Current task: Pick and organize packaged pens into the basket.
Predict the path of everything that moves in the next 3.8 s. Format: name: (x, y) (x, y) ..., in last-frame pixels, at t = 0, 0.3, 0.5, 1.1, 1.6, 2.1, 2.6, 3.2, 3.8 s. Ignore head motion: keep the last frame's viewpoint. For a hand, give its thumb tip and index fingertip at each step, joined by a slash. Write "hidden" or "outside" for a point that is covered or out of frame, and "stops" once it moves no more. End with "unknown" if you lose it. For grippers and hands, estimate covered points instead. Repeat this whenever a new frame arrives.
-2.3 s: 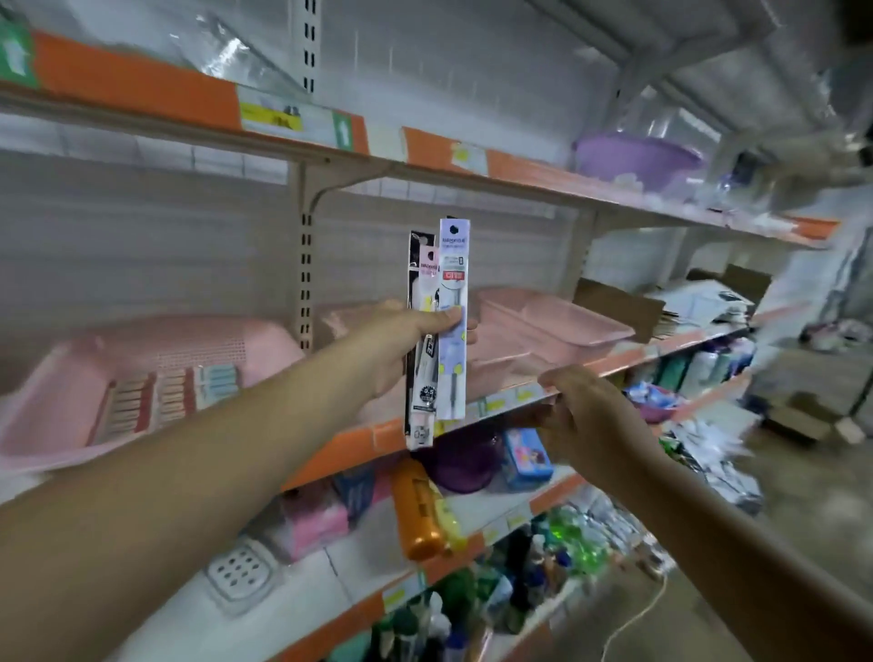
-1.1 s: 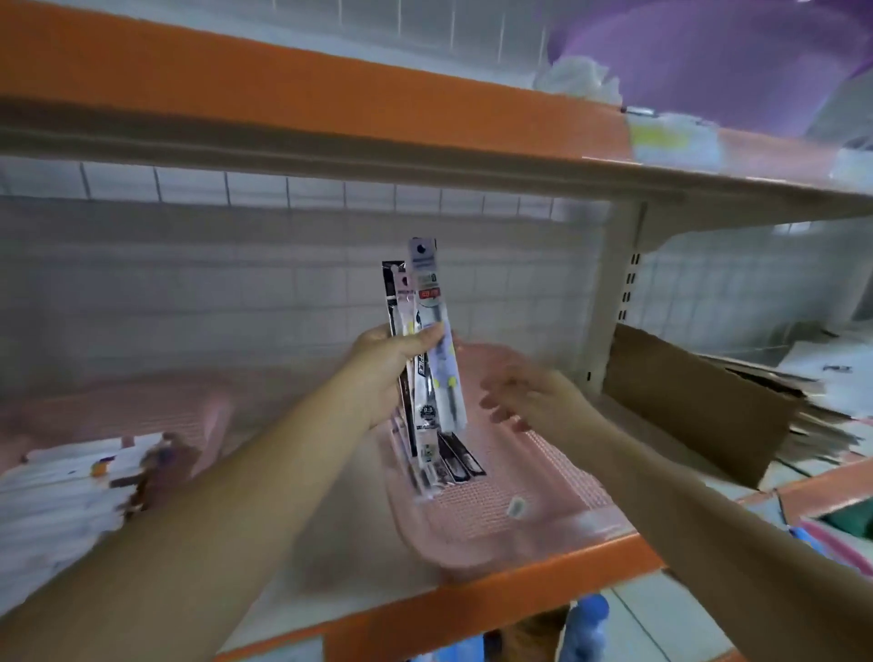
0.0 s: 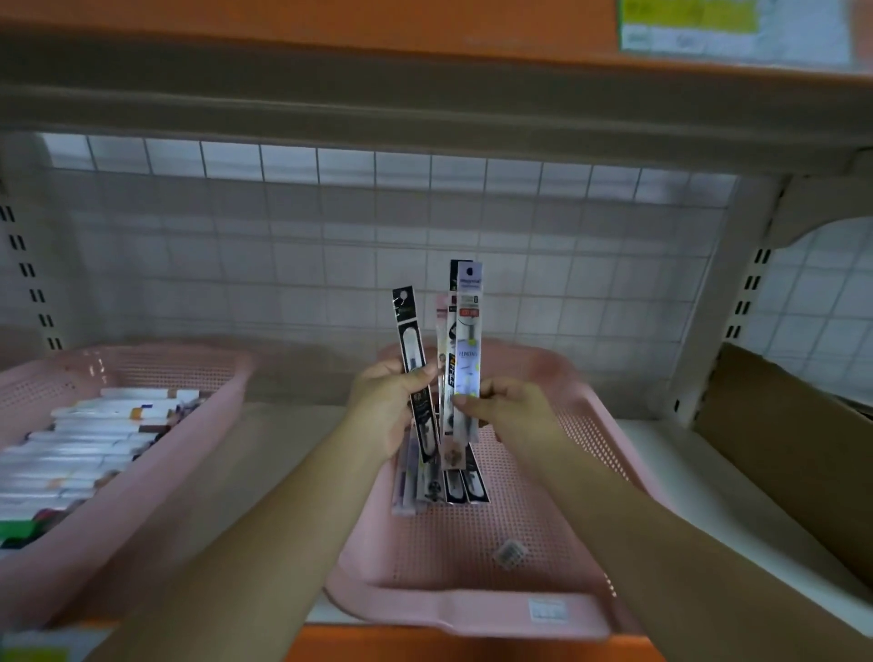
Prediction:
lavender packaged pen: (468, 351) (460, 356) (461, 359) (461, 357) (475, 433) (467, 442) (467, 443) (479, 468) (479, 468)
black packaged pen: (415, 373) (418, 379) (422, 386) (413, 392) (398, 393) (395, 391) (396, 393) (408, 383) (467, 382)
pink packaged pen: (445, 382) (441, 388) (444, 391) (439, 383) (420, 380) (418, 379) (419, 380) (431, 363) (487, 368)
left hand: (441, 368)/(427, 369) (446, 382)/(435, 369) (446, 384)/(443, 377) (447, 380)/(437, 369) (424, 366)/(406, 376) (420, 363)/(408, 358) (421, 365)/(408, 362) (433, 363)/(427, 357) (458, 395)/(453, 390)
right hand: (450, 397)/(458, 403) (449, 402)/(455, 395) (451, 406)/(454, 405) (447, 404)/(455, 403) (475, 471)/(491, 470) (469, 465)/(485, 467) (465, 463)/(479, 466) (431, 415)/(429, 434) (475, 424)/(484, 428)

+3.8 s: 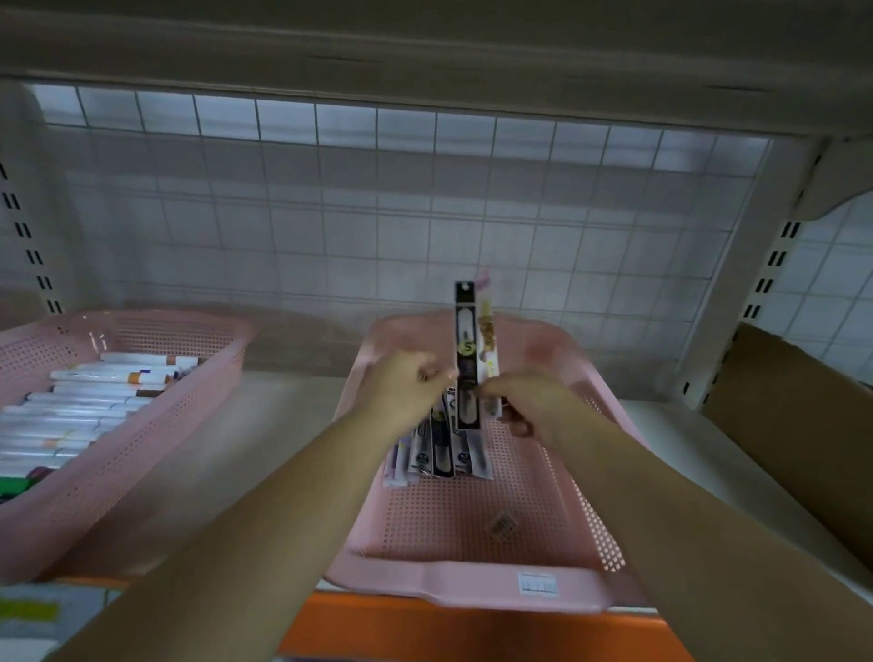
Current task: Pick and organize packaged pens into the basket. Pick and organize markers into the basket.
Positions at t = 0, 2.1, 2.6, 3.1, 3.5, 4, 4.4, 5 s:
right hand: (473, 398)/(483, 403) outside outside outside outside outside outside outside

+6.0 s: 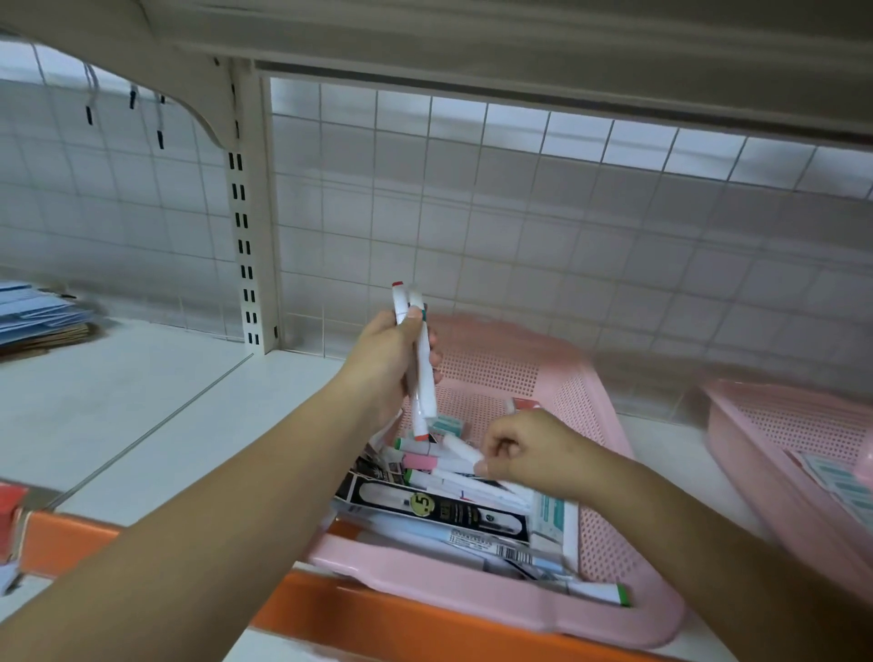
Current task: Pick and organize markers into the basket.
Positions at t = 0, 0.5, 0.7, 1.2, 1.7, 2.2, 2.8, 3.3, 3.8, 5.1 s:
white marker with red ends: (409, 362) (443, 403) (440, 412) (392, 360) (395, 364) (419, 377) (394, 369) (419, 386) (433, 389) outside
white marker with teal band: (424, 358) (469, 404) (461, 418) (399, 359) (407, 360) (431, 377) (406, 374) (432, 393) (446, 393) outside
white marker with red tip: (484, 461) (496, 412) (483, 428) (406, 356) (418, 355) (443, 378) (415, 373) (444, 393) (456, 399) outside
white marker with green ends: (443, 452) (449, 453) (452, 454) (457, 455) (452, 461) (470, 377) (429, 373) (459, 397) (463, 400) outside
white marker with pink cap: (457, 467) (457, 467) (457, 467) (457, 467) (457, 467) (457, 467) (461, 465) (477, 386) (479, 388) outside
left hand: (420, 309)/(430, 317) (492, 377)/(502, 355) (494, 397)/(500, 386) (416, 319)/(424, 319) (420, 320)/(424, 311) (449, 338)/(456, 331) (421, 334)/(422, 317) (452, 351)/(453, 350) (475, 369)/(471, 357) outside
right hand: (466, 467)/(478, 467) (496, 391)/(500, 399) (479, 405)/(501, 417) (492, 474)/(480, 454) (489, 476)/(488, 466) (478, 407)/(467, 395) (503, 466)/(494, 463) (473, 415)/(468, 395) (471, 419)/(476, 408) outside

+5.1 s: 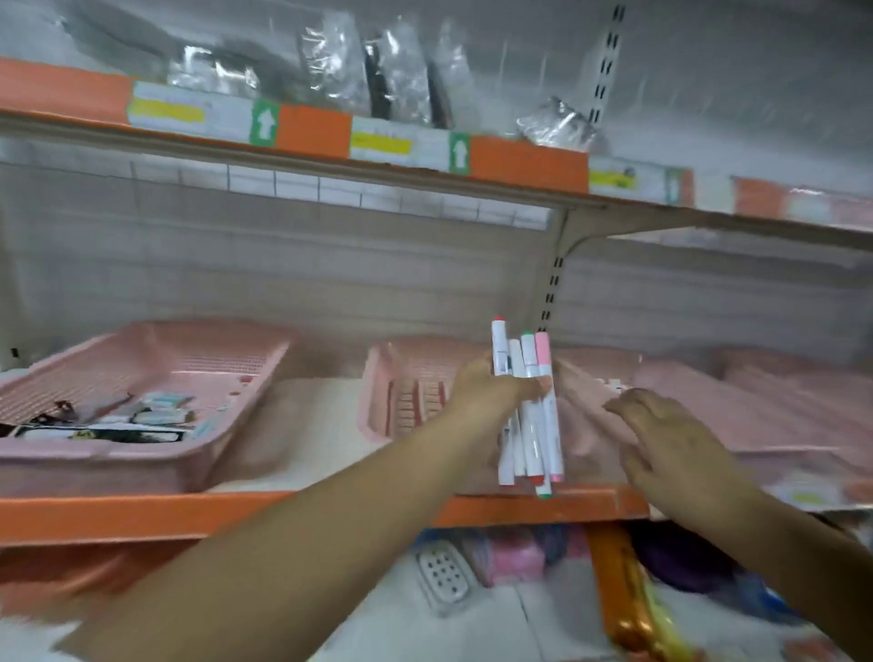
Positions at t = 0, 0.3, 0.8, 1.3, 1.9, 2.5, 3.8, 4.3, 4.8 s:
white marker with red ends: (503, 403) (778, 486) outside outside (819, 366) (644, 352) hidden hidden hidden
white marker with teal band: (518, 407) (786, 489) outside outside (837, 368) (662, 358) (623, 398) (625, 400) (633, 406)
white marker with red tip: (529, 412) (819, 502) outside outside (833, 367) (650, 366) hidden hidden hidden
white marker with green ends: (536, 416) (845, 507) outside outside (856, 365) (663, 366) (633, 411) stops
white marker with pink cap: (550, 407) (857, 498) outside outside (853, 361) (663, 365) hidden hidden (639, 399)
left hand: (549, 387)/(542, 374) (846, 472)/(838, 450) outside outside (841, 346)/(831, 341) (675, 356)/(653, 340) (621, 403)/(623, 390) (630, 402)/(627, 396) (647, 407)/(640, 401)
right hand: (641, 470)/(621, 434) outside outside outside (866, 381)/(836, 361) (700, 378)/(678, 365) (683, 390)/(669, 388) stops

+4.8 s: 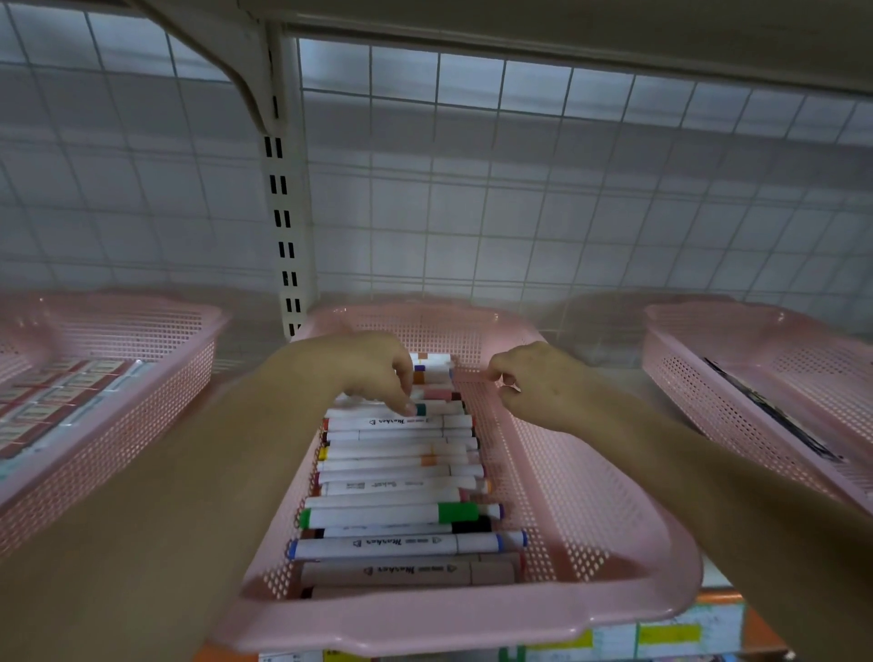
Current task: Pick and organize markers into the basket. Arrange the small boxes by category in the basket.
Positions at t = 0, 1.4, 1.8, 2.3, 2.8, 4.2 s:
white marker with teal band: (396, 408) (389, 436) hidden hidden hidden hidden
left hand: (417, 411)/(410, 399) (7, 415)/(58, 370) outside outside outside outside
right hand: (503, 380)/(491, 378) (297, 356)/(264, 344) outside outside outside outside

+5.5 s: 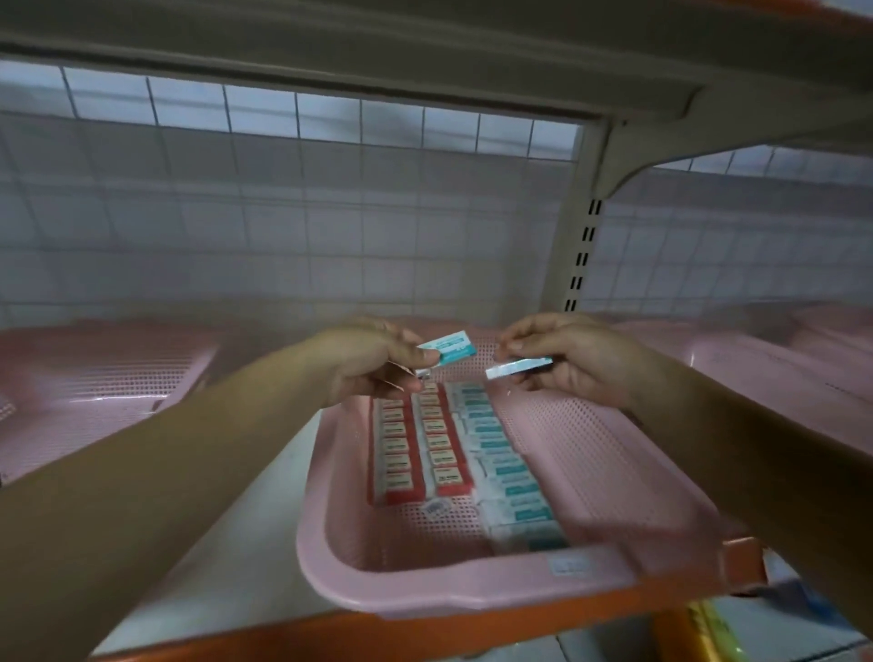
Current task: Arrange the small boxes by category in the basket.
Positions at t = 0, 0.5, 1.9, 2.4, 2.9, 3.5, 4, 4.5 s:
small teal and white box: (446, 349) (444, 354) (446, 377) (479, 415) (484, 433) (473, 426) hidden hidden
small teal and white box: (518, 367) (497, 370) (471, 393) (471, 393) (471, 393) hidden hidden hidden
left hand: (440, 363)/(441, 357) (438, 367)/(435, 359) (428, 382)/(439, 375) (434, 422)/(444, 411) (425, 440)/(450, 433) (393, 355)/(403, 343) (7, 396)/(38, 380) outside
right hand: (503, 348)/(497, 344) (491, 377)/(478, 352) (481, 390)/(468, 388) (487, 406)/(485, 408) (490, 429)/(475, 426) (432, 384)/(415, 374) (158, 360)/(137, 350) (88, 454)/(89, 463)

